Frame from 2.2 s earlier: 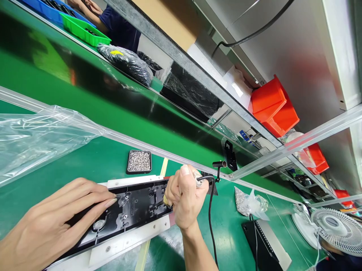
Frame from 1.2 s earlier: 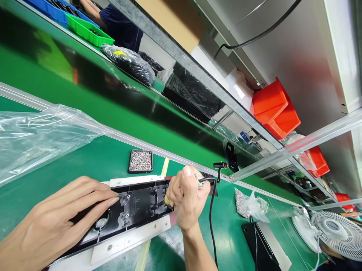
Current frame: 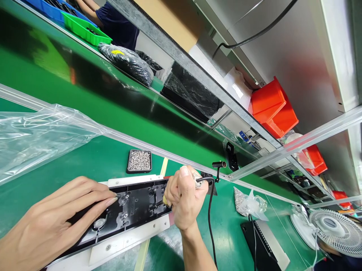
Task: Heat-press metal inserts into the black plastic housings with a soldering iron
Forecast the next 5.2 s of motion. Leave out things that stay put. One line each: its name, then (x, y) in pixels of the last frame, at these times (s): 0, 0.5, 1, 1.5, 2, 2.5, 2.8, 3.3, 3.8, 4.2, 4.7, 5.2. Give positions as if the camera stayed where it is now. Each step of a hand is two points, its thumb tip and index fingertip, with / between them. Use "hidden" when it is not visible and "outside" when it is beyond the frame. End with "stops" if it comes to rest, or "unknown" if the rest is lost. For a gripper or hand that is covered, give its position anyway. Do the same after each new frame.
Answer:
left hand: (104, 195)/(112, 201) (112, 212)/(117, 201) (106, 198)/(114, 200) stops

